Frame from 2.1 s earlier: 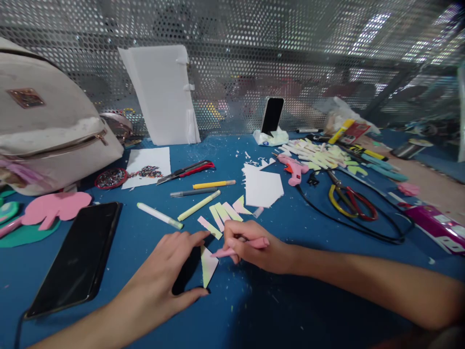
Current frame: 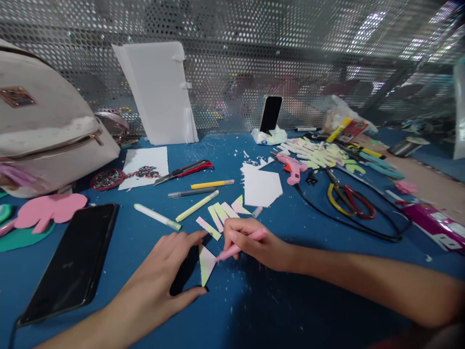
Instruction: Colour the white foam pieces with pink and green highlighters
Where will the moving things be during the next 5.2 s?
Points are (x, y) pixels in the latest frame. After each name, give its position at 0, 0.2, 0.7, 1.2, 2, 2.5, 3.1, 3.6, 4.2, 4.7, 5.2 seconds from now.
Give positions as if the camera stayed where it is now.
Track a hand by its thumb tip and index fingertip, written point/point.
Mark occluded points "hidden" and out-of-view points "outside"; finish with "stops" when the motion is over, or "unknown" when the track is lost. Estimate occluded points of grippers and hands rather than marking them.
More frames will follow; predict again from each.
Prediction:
right hand: (225, 234)/(229, 254) (225, 232)/(226, 248) (226, 232)/(228, 251) (225, 232)/(227, 253) (227, 228)/(228, 253) (227, 228)/(230, 256) (227, 228)/(231, 257) (227, 230)/(230, 258) (224, 239)/(227, 258) (223, 241)/(228, 256) (222, 244)/(227, 256)

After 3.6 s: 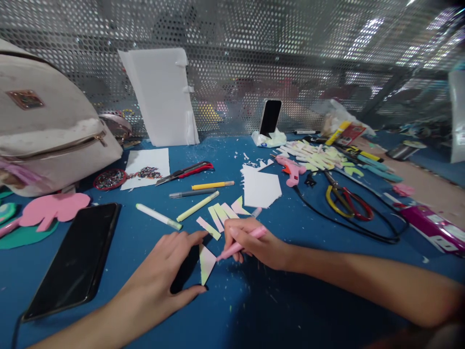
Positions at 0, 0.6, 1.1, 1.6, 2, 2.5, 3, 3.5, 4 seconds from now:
pink highlighter: (242, 244) (241, 249) (240, 248) (237, 246) (238, 255) (238, 256) stops
right hand: (227, 230)/(229, 257) (224, 238)/(227, 257) (223, 240)/(227, 255) (222, 243)/(227, 255) (222, 246)/(226, 256) (222, 248)/(230, 259) (222, 250)/(229, 262) (222, 249)/(228, 259) (222, 254)/(228, 263)

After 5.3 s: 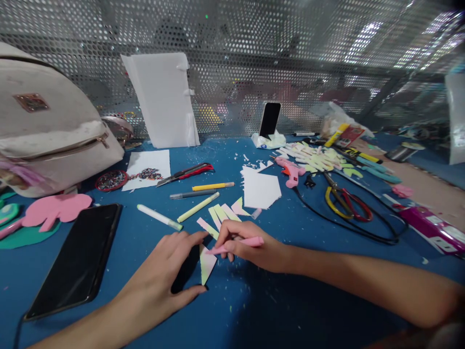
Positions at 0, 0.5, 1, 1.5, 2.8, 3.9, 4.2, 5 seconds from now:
pink highlighter: (235, 246) (235, 250) (238, 247) (238, 242) (247, 249) (240, 250) (237, 248) (236, 248)
triangular foam piece: (206, 263) (206, 262) (206, 263) (206, 263) (205, 252) (201, 252) stops
left hand: (196, 276)/(208, 237) (197, 275)/(209, 236) (196, 278)/(207, 237) (197, 277)/(208, 237) (192, 261)/(192, 216) (187, 260)/(198, 222) (187, 260)/(197, 220) (192, 263)/(196, 220)
right hand: (218, 245)/(219, 251) (218, 246)/(220, 252) (223, 237)/(224, 253) (224, 235)/(226, 256) (231, 232)/(232, 257) (229, 251)/(220, 253) (227, 250)/(217, 250) (227, 248)/(218, 249)

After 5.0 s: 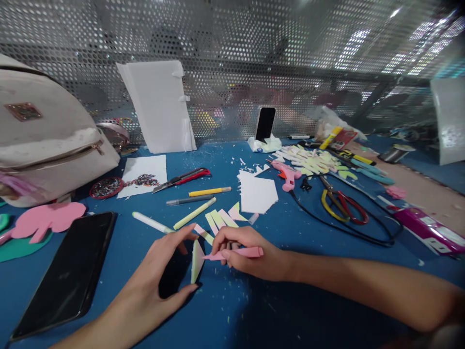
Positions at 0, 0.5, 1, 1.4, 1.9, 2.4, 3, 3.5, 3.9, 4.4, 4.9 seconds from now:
pink highlighter: (233, 255) (233, 256) (234, 256) (237, 253) (243, 259) (240, 257) (239, 260) (237, 247) (237, 257) stops
right hand: (224, 256)/(215, 257) (224, 256)/(216, 259) (224, 256)/(216, 259) (226, 253)/(217, 258) (231, 248)/(229, 266) (226, 249)/(223, 261) (226, 255)/(218, 265) (227, 248)/(217, 250) (225, 248)/(221, 260) (227, 247)/(221, 257) (228, 243)/(224, 259)

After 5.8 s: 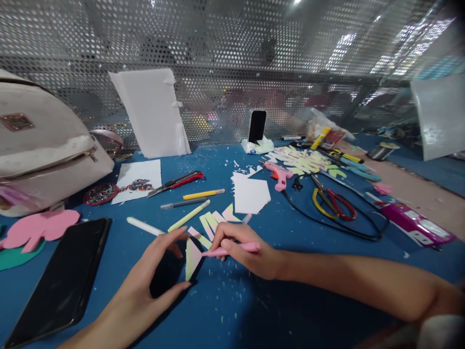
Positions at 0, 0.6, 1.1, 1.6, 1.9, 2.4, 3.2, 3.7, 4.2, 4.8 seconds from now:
pink highlighter: (231, 250) (228, 251) (227, 254) (227, 258) (228, 258) (232, 254) (231, 261) (233, 264) stops
triangular foam piece: (192, 259) (192, 259) (192, 259) (192, 259) (191, 258) (191, 259) (197, 267) stops
right hand: (221, 242)/(216, 255) (214, 257)/(208, 256) (213, 261)/(206, 258) (212, 260)/(207, 260) (212, 261)/(208, 264) (219, 252)/(213, 259) (215, 263)/(214, 269) (214, 262)/(216, 268) (215, 264)/(215, 269) (217, 268)/(217, 275)

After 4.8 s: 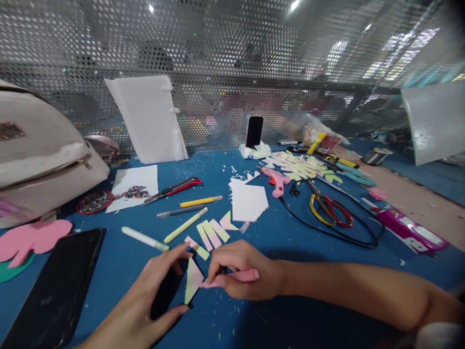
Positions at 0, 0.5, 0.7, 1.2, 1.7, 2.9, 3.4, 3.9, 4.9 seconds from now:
left hand: (178, 292)/(186, 246) (179, 293)/(187, 248) (177, 293)/(187, 249) (177, 294)/(186, 250) (178, 294)/(188, 252) stops

